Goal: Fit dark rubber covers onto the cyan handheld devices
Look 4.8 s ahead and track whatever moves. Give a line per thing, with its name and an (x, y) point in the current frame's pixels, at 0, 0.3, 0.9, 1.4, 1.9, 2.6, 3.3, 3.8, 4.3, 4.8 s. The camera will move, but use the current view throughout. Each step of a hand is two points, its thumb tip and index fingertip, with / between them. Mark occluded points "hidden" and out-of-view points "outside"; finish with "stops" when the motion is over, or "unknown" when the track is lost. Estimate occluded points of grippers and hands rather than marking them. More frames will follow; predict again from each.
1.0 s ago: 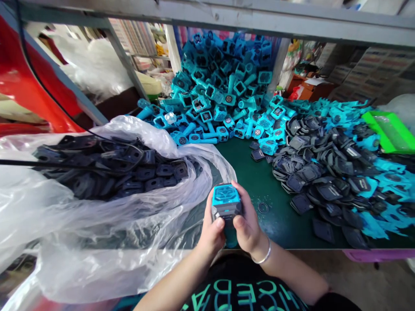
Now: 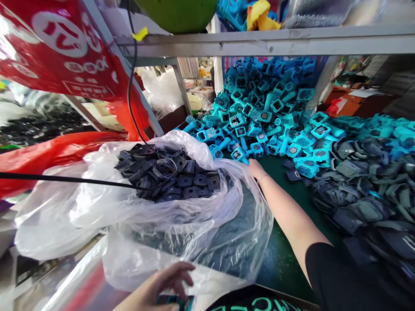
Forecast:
cyan handheld device: (239, 155) (237, 185) (205, 259) (203, 243) (237, 231) (276, 233) (255, 240) (252, 227) (257, 234) (265, 245)
dark rubber cover with hole: hidden hidden hidden (214, 179) (257, 231) (269, 241) (237, 237) (235, 220) stops
dark rubber cover: hidden hidden hidden hidden hidden hidden hidden (291, 197) (293, 212) (272, 249)
left hand: (183, 293)/(198, 259) (223, 226)/(212, 187) (212, 265)/(218, 229) (204, 253)/(204, 218) (226, 219)/(233, 205) (259, 240)/(251, 207) (243, 245)/(244, 226) (235, 213)/(241, 213) unknown
right hand: (242, 162)/(246, 164) (246, 199)/(246, 197) (207, 280)/(201, 241) (218, 186)/(211, 181) (253, 246)/(254, 216) (284, 264)/(274, 213) (285, 177)/(288, 177) (293, 201)/(290, 189) (281, 225)/(289, 200) (261, 270)/(268, 226)

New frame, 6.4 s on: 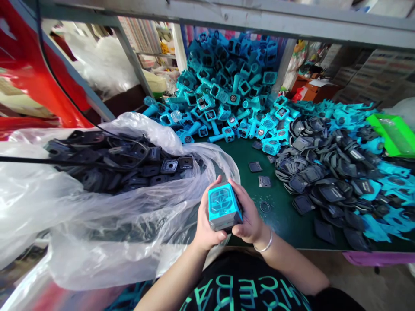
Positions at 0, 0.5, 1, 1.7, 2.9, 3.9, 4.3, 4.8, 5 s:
cyan handheld device: (223, 204) (147, 261) hidden hidden hidden hidden hidden hidden hidden
cyan handheld device: (228, 133) (228, 133) (226, 136) (148, 218) (170, 220) (227, 201) (231, 202) (227, 215) (221, 212)
dark rubber cover with hole: hidden hidden hidden hidden (203, 171) (228, 211) (229, 211) (219, 216) (215, 213)
left hand: (225, 237)/(220, 183) (137, 285)/(151, 238) unknown
right hand: (234, 241)/(228, 181) (225, 150)/(227, 145) (226, 139)/(229, 131) (156, 237)/(143, 211) (203, 172)/(196, 166) (242, 212)/(233, 180) (240, 216)/(247, 182) (223, 223)/(222, 199) (221, 218)/(219, 197)

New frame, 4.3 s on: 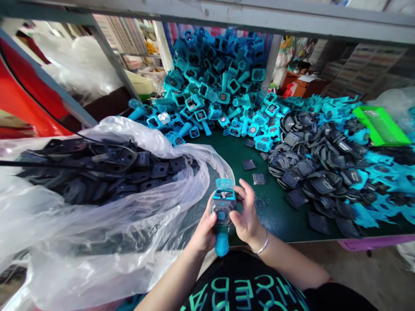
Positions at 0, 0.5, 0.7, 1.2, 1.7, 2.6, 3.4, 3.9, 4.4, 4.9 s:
cyan handheld device: (223, 203) (221, 216) (215, 213) (203, 212) (197, 215) (210, 213) (223, 210) (153, 277) hidden hidden
dark rubber cover with hole: (222, 213) (214, 218) (209, 215) (197, 217) (186, 211) hidden hidden hidden hidden hidden
dark rubber cover: (248, 165) (248, 165) (248, 165) (248, 165) (248, 166) (227, 218) (225, 226) hidden hidden hidden
cyan handheld device: (263, 143) (263, 143) (263, 143) (263, 143) (263, 143) (263, 143) (263, 143) (263, 143) (249, 144) (176, 223)
left hand: (214, 212)/(223, 206) (204, 208)/(221, 207) (221, 218)/(212, 203) (210, 217)/(200, 202) (182, 207)/(195, 200) (220, 213)/(212, 191) (219, 241)/(216, 191) outside/(161, 250) (158, 276)/(168, 245) (150, 238)/(188, 211)
right hand: (233, 217)/(239, 181) (218, 225)/(216, 200) (216, 220)/(212, 198) (205, 225)/(204, 195) (240, 166)/(238, 163) (220, 223)/(199, 199) (241, 244)/(227, 185) (237, 152)/(242, 152) (248, 154)/(245, 139) (176, 170)/(170, 168)

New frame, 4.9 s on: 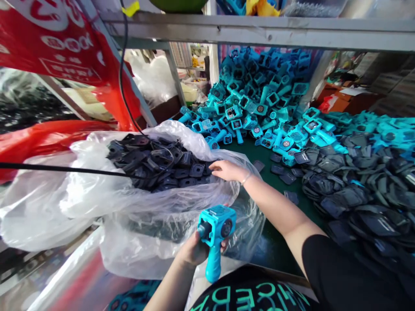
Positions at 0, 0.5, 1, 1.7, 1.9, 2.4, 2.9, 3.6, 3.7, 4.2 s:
dark rubber cover: (291, 197) (291, 197) (291, 197) (291, 197) (291, 197) (291, 197) (290, 197) (267, 236) (269, 236) (259, 245)
cyan handheld device: (217, 226) (208, 225) (225, 218) (254, 206) (254, 207) (261, 215) (233, 225) (241, 225) (251, 226) (255, 222)
dark rubber cover with hole: hidden (219, 184) (248, 206) (264, 212) (260, 214) (263, 231) (215, 226) hidden hidden hidden
left hand: (195, 235)/(223, 216) (188, 224)/(211, 215) (209, 211)/(226, 210) (254, 211)/(238, 194) (255, 213)/(239, 195) (265, 242)/(252, 197) (216, 215)/(227, 215) (228, 204)/(257, 209) (232, 203)/(254, 209) (255, 242)/(248, 206)
right hand: (213, 174)/(207, 171) (218, 191)/(217, 188) (244, 221)/(242, 193) (259, 234)/(274, 194) (254, 232)/(270, 199) (275, 249)/(262, 197) (286, 202)/(283, 189) (262, 251)/(263, 218) (262, 251)/(263, 219) (272, 271)/(276, 208)

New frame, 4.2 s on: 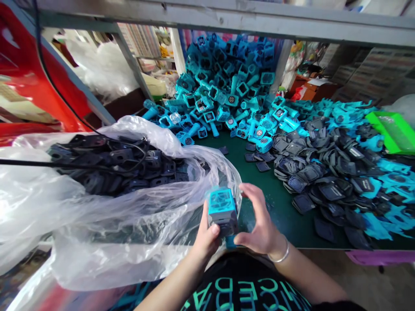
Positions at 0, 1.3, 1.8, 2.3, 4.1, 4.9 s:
cyan handheld device: (264, 144) (263, 143) (220, 180) (171, 231) (217, 211) (209, 216)
right hand: (234, 247)/(238, 190) (253, 140)/(258, 137) (223, 191)/(210, 165) unknown

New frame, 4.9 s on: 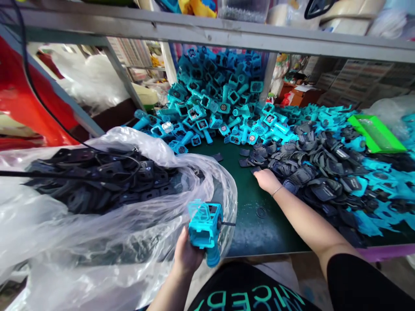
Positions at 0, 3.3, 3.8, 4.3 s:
cyan handheld device: (205, 226) hidden (221, 221) (219, 219)
right hand: (254, 177)/(253, 179) (344, 278)/(347, 289) (317, 213)/(312, 209) (286, 188)/(285, 188)

